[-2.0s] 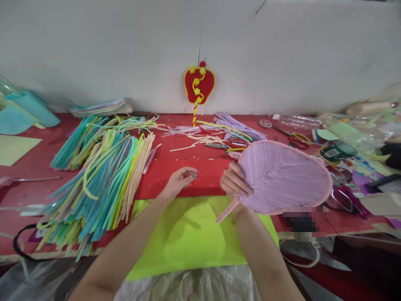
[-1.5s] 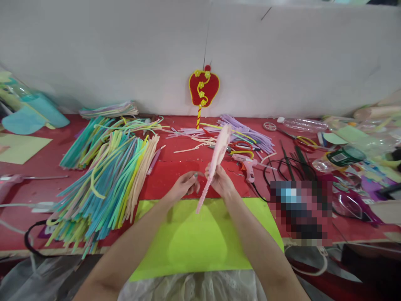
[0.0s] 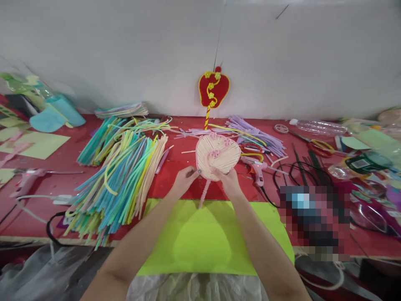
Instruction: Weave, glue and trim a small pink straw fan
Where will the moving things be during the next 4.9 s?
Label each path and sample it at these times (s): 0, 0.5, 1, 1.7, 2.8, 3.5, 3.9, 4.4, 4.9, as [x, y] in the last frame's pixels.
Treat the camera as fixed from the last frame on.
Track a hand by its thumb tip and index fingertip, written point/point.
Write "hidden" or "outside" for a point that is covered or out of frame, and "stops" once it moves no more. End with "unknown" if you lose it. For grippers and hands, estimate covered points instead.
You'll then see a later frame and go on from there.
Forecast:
pink woven fan: [217, 156] [218, 157] [204, 162] [203, 162] [202, 164] [203, 170] stops
left hand: [201, 171]/[199, 177] [201, 171]/[199, 176] [200, 171]/[197, 167] [197, 168]/[197, 165] [198, 170]/[197, 167] [201, 176]/[195, 171] [199, 178]/[185, 161] [201, 179]/[198, 165] [202, 180]/[199, 165]
right hand: [212, 170]/[214, 160] [212, 170]/[214, 160] [206, 176]/[207, 163] [206, 175]/[207, 166] [220, 166]/[218, 162] [258, 175]/[261, 177] [264, 172]/[265, 175] [236, 138]/[232, 138] unknown

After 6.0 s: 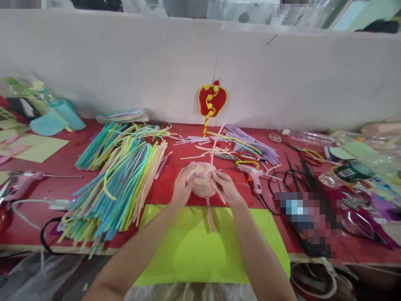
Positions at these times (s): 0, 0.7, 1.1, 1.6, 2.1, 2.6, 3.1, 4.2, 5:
pink pipe cleaner: [213, 155] [210, 156] [223, 151] [240, 162] [226, 171] [249, 168] [270, 178] [208, 160] [208, 160]
left hand: [195, 173]/[197, 167] [207, 156]/[206, 160] [196, 154]/[198, 142] [198, 177]/[201, 173] [192, 173]/[192, 171] [195, 186]/[199, 184] [196, 186]/[197, 180] stops
right hand: [213, 173]/[209, 177] [217, 174]/[214, 178] [223, 170]/[220, 171] [216, 169]/[212, 170] [218, 171]/[214, 171] [232, 165]/[229, 167] [231, 166]/[226, 162] [260, 177]/[263, 180] [253, 175]/[255, 178]

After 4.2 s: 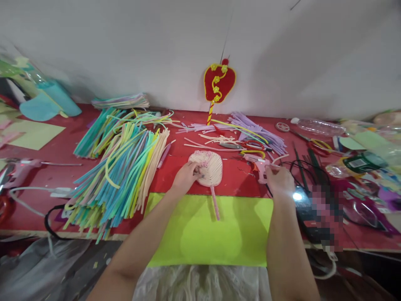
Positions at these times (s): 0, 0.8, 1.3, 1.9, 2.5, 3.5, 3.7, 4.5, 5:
pink hot glue gun: [260, 165] [260, 158] [264, 160] [243, 164] [237, 158] [236, 161] [237, 161] [242, 159] [242, 158]
left hand: [201, 175]/[201, 170] [201, 176]/[201, 170] [200, 176]/[201, 169] [201, 176]/[205, 170] [197, 169]/[204, 163] [196, 165]/[198, 160] [198, 157]/[200, 154] [206, 153]/[207, 149] [210, 155]/[213, 153]
right hand: [267, 167]/[269, 170] [260, 165]/[261, 168] [265, 166]/[265, 169] [236, 173]/[247, 170] [232, 166]/[241, 163] [231, 169]/[240, 166] [232, 169]/[240, 166] [237, 167]/[245, 164] [238, 167]/[245, 164]

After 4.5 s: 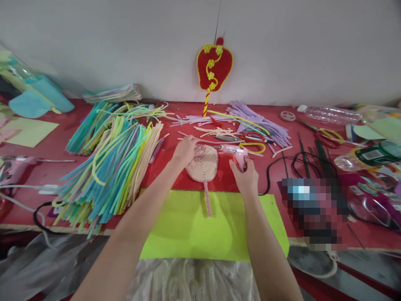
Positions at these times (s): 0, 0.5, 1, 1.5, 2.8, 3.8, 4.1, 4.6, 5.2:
pink hot glue gun: [238, 153] [238, 152] [238, 152] [232, 151] [230, 150] [231, 150] [232, 149] stops
left hand: [199, 147]/[201, 142] [204, 149]/[207, 147] [203, 150]/[207, 149] [200, 149]/[206, 145] [199, 148]/[202, 147] stops
right hand: [231, 162]/[242, 158] [232, 161]/[242, 158] [231, 160]/[241, 157] [227, 158]/[235, 156] [225, 161]/[234, 154] [226, 161]/[236, 156] [226, 161]/[237, 154] stops

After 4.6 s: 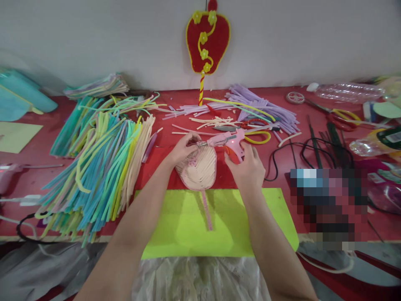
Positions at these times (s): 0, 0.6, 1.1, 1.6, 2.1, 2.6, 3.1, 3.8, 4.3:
pink hot glue gun: [233, 140] [230, 139] [231, 139] [231, 142] [232, 144] [236, 145] [253, 140] [270, 136] [266, 135]
right hand: [229, 154]/[240, 143] [228, 154]/[238, 143] [228, 154]/[238, 144] [227, 156]/[238, 147] [228, 158]/[240, 148] [231, 158]/[243, 148] [245, 151]/[260, 145] [266, 145]/[278, 139] [264, 144]/[272, 135]

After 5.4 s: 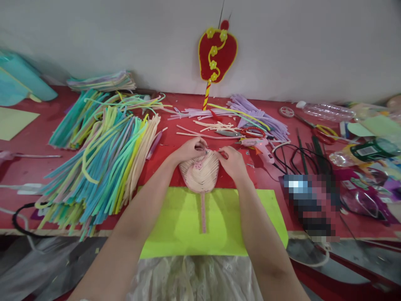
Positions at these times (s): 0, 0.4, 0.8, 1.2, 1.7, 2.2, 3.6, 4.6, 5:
pink pipe cleaner: [211, 138] [211, 138] [211, 138] [211, 138] [211, 138] [211, 138] [211, 138] [230, 138] [222, 137]
left hand: [206, 154]/[206, 147] [206, 153]/[207, 148] [205, 154]/[207, 148] [206, 149]/[209, 142] [204, 151]/[208, 143] [204, 151]/[208, 143] [203, 148]/[202, 145] [194, 136]/[195, 138] [185, 133]/[186, 137]
right hand: [217, 152]/[219, 155] [221, 147]/[217, 152] [243, 140]/[235, 141] [221, 148]/[216, 151] [215, 153]/[214, 154] [215, 154]/[213, 154] [218, 151]/[217, 152] [293, 143]/[276, 142] [276, 138]/[266, 138]

